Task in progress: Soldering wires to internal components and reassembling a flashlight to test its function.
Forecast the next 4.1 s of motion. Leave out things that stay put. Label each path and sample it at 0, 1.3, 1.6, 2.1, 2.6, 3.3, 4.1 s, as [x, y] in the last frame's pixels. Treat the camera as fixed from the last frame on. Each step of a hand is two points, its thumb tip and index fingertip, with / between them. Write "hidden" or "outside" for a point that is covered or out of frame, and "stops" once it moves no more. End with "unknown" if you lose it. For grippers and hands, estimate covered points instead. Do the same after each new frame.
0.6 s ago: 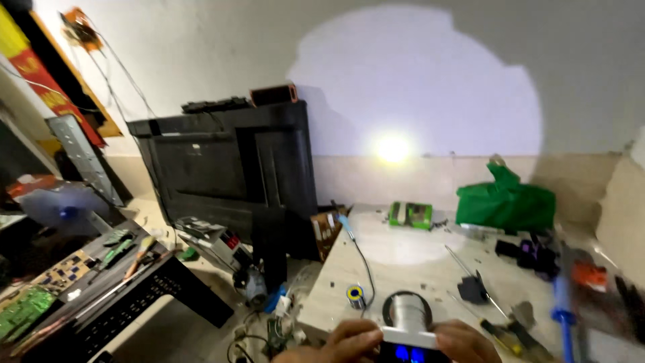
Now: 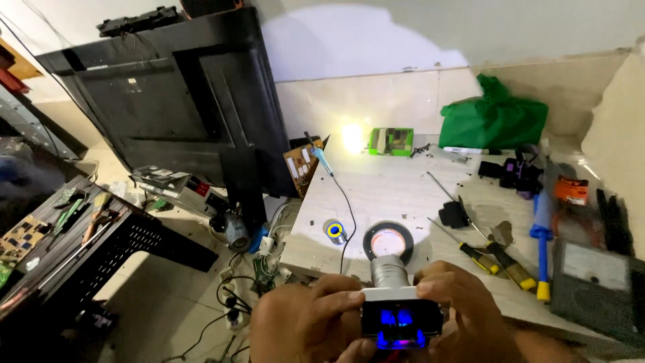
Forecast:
silver and black flashlight with wired green battery: [398, 306] [403, 231] [399, 238] stops
left hand: [373, 337]/[366, 292] [381, 243]/[384, 217] [382, 248]/[380, 224] stops
right hand: [400, 344]/[421, 298] [409, 257]/[424, 224] [397, 265]/[416, 225] [399, 261]/[415, 223] [401, 261]/[414, 226] [402, 256]/[413, 221] [406, 259]/[411, 228]

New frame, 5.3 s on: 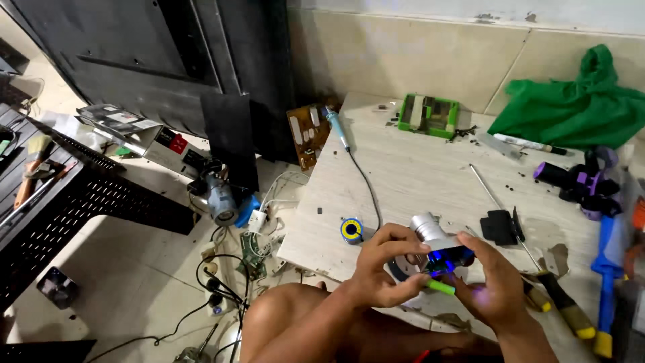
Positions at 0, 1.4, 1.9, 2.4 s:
left hand: [424, 277]/[425, 250] [427, 268]/[431, 233] [431, 264]/[433, 228] [423, 267]/[433, 233]

